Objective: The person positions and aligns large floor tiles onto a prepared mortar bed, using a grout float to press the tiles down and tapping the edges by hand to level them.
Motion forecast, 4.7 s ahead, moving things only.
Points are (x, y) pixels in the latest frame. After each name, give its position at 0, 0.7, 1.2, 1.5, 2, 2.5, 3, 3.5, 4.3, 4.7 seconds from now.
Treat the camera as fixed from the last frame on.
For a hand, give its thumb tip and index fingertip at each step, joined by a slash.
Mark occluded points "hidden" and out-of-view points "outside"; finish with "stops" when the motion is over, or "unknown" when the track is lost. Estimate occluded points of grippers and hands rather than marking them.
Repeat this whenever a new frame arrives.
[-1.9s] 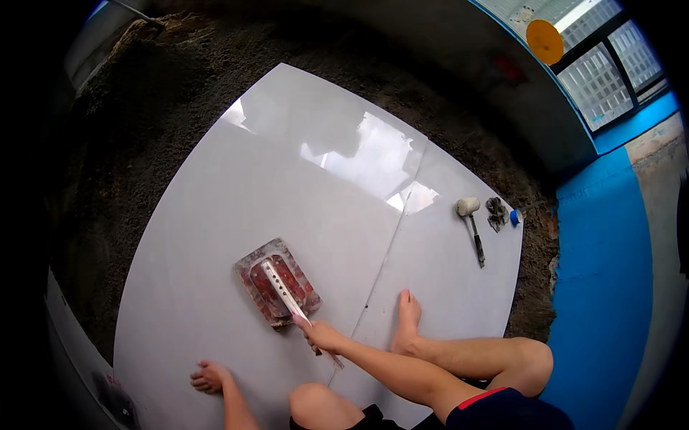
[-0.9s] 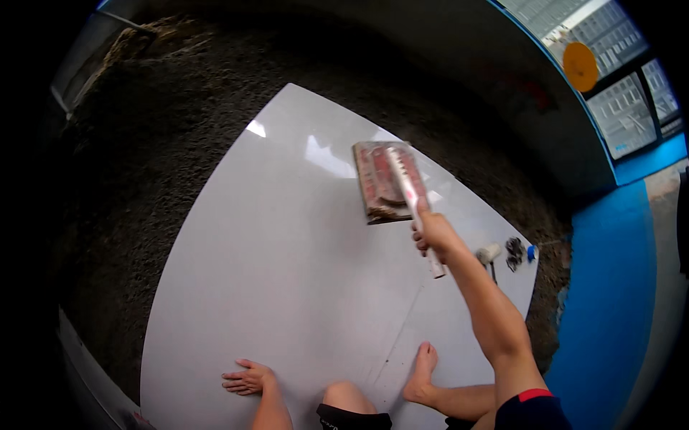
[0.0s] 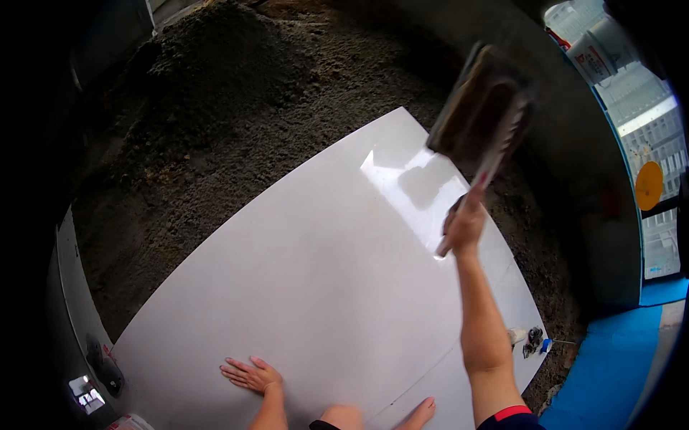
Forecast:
red rubber tile beating float with metal handle: (484, 127) (345, 252) (260, 283) (269, 184) (144, 236) (188, 299) (351, 272) (488, 105) (385, 195) (407, 267)
left hand: (250, 359)/(225, 361) (222, 363)/(204, 379) (223, 364)/(205, 379) (228, 363)/(207, 377) (228, 360)/(208, 374) (223, 364)/(204, 374) (218, 371)/(202, 379) (216, 374)/(199, 381) (230, 361)/(206, 366) (471, 359)/(469, 344)
right hand: (483, 187)/(457, 214) (389, 282)/(394, 305) (278, 300)/(296, 319) (307, 295)/(309, 314) (203, 307)/(227, 329) (216, 316)/(240, 335) (366, 291)/(367, 317) (507, 157)/(480, 185) (391, 194)/(401, 218) (411, 285)/(412, 297)

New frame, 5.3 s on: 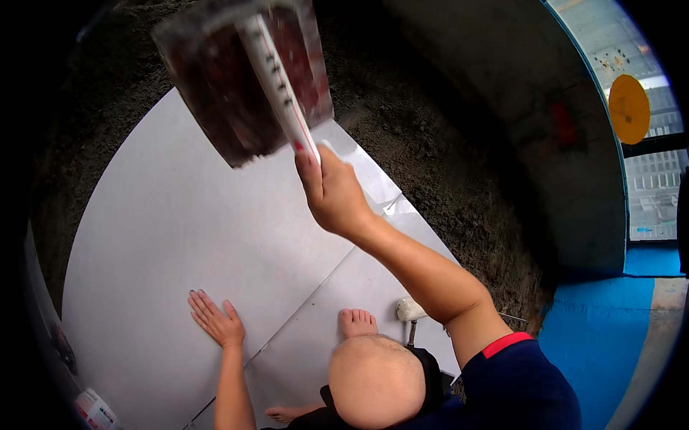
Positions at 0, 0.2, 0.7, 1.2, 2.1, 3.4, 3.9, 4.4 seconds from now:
red rubber tile beating float with metal handle: (261, 88) (295, 195) (286, 165) (280, 203) (282, 197) (201, 128) (231, 152) (253, 182)
left hand: (223, 302)/(197, 291) (224, 302)/(198, 289) (223, 301)/(197, 289) (324, 286)/(313, 274) (275, 264)/(270, 265) (238, 300)/(220, 308) (239, 299)/(220, 305) (243, 298)/(222, 299)
right hand: (302, 158)/(310, 177) (311, 217)/(323, 244) (309, 210)/(316, 223) (297, 216)/(307, 234) (295, 221)/(305, 243) (270, 200)/(280, 216) (280, 190)/(294, 208) (302, 203)/(318, 225)

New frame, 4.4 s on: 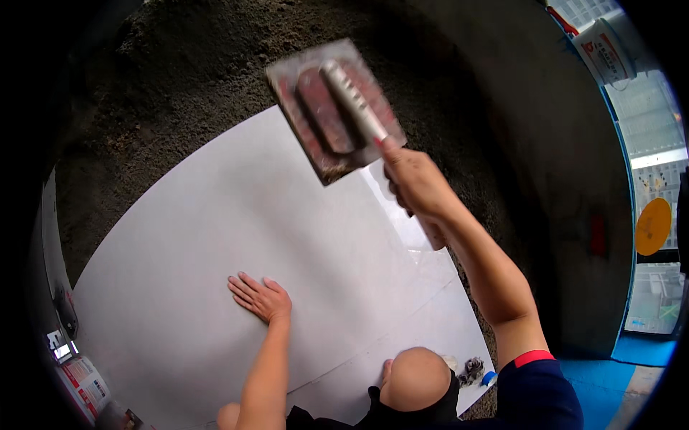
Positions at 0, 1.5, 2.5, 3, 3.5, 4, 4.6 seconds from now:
red rubber tile beating float with metal handle: (344, 116) (391, 256) (347, 272) stops
left hand: (265, 281)/(239, 274) (264, 273)/(245, 259) (251, 323)/(237, 301) (257, 362)/(240, 324) (395, 350)/(388, 350) (325, 393)/(310, 390) (329, 386)/(323, 384)
right hand: (394, 151)/(402, 187) (402, 271)/(396, 294) (474, 246)/(468, 248) (435, 302)/(433, 292) (398, 335)/(402, 350) (447, 292)/(443, 312) (470, 266)/(466, 273)

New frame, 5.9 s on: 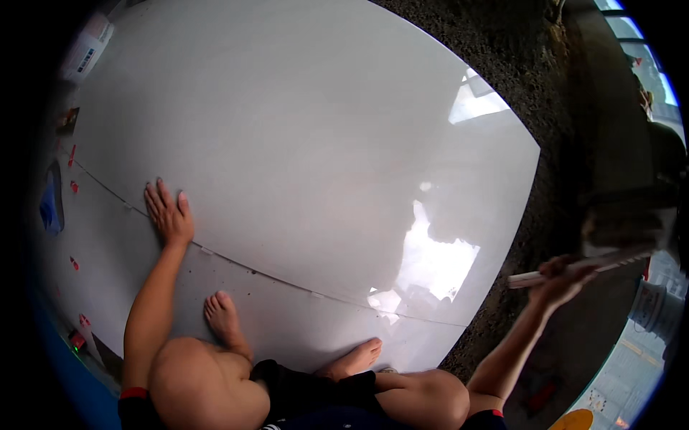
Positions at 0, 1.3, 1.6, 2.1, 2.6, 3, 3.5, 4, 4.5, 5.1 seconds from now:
red rubber tile beating float with metal handle: (619, 236) (388, 176) (568, 110) (392, 90) (312, 126) (283, 158) (274, 62) (318, 46) (434, 48) (354, 25)
left hand: (182, 193)/(159, 178) (191, 189)/(172, 165) (195, 187)/(176, 164) (198, 186)/(178, 163) (200, 187)/(178, 165) (207, 185)/(181, 165) (154, 124)/(129, 135) (154, 133)/(129, 143) (148, 137)/(125, 143) (147, 140)/(124, 142)
right hand: (584, 262)/(566, 253) (418, 212)/(422, 243) (579, 219)/(541, 234) (494, 222)/(470, 259) (447, 191)/(440, 236) (323, 180)/(346, 206) (347, 78)/(347, 126) (362, 60)/(345, 94) (468, 98)/(445, 118) (389, 47)/(375, 80)

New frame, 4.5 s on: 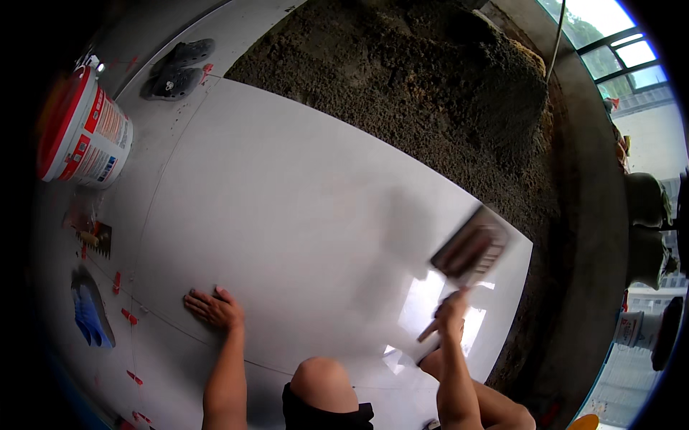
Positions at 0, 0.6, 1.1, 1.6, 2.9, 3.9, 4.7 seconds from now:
red rubber tile beating float with metal handle: (472, 250) (419, 232) (431, 186) (439, 105) (207, 216) (227, 245) (288, 243)
left hand: (216, 286)/(189, 290) (214, 288)/(187, 288) (220, 288)/(189, 290) (231, 286)/(192, 291) (225, 284)/(194, 287) (219, 288)/(195, 284) (214, 292)/(190, 289)
right hand: (487, 281)/(470, 285) (440, 245)/(430, 270) (443, 224)/(430, 243) (430, 173)/(419, 197) (223, 218)/(244, 235) (261, 249)/(277, 265) (351, 277)/(368, 302)

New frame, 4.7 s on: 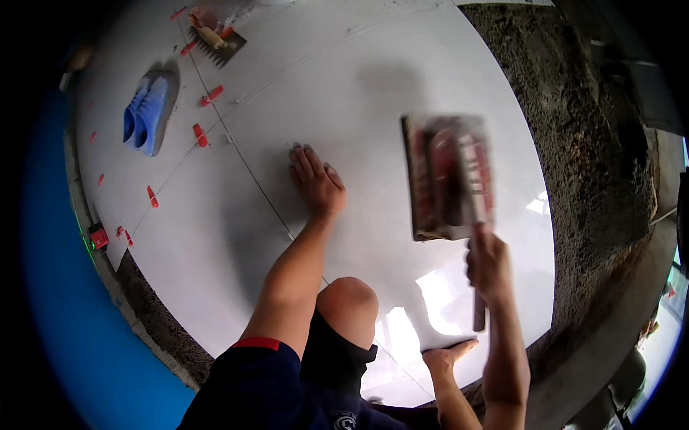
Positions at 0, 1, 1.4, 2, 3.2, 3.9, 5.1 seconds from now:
red rubber tile beating float with metal handle: (452, 183) (415, 230) (566, 340) (434, 262) (470, 289) (426, 272) (410, 261)
left hand: (330, 169)/(307, 150) (351, 262)/(338, 234) (343, 284)/(324, 255) (346, 257)/(336, 229) (373, 259)/(378, 238) (360, 274)/(355, 230) (361, 275)/(337, 241)
right hand: (485, 244)/(475, 268) (448, 253)/(449, 279) (531, 359)/(517, 344) (459, 295)/(462, 310) (469, 315)/(456, 326) (439, 303)/(433, 319) (439, 296)/(433, 311)

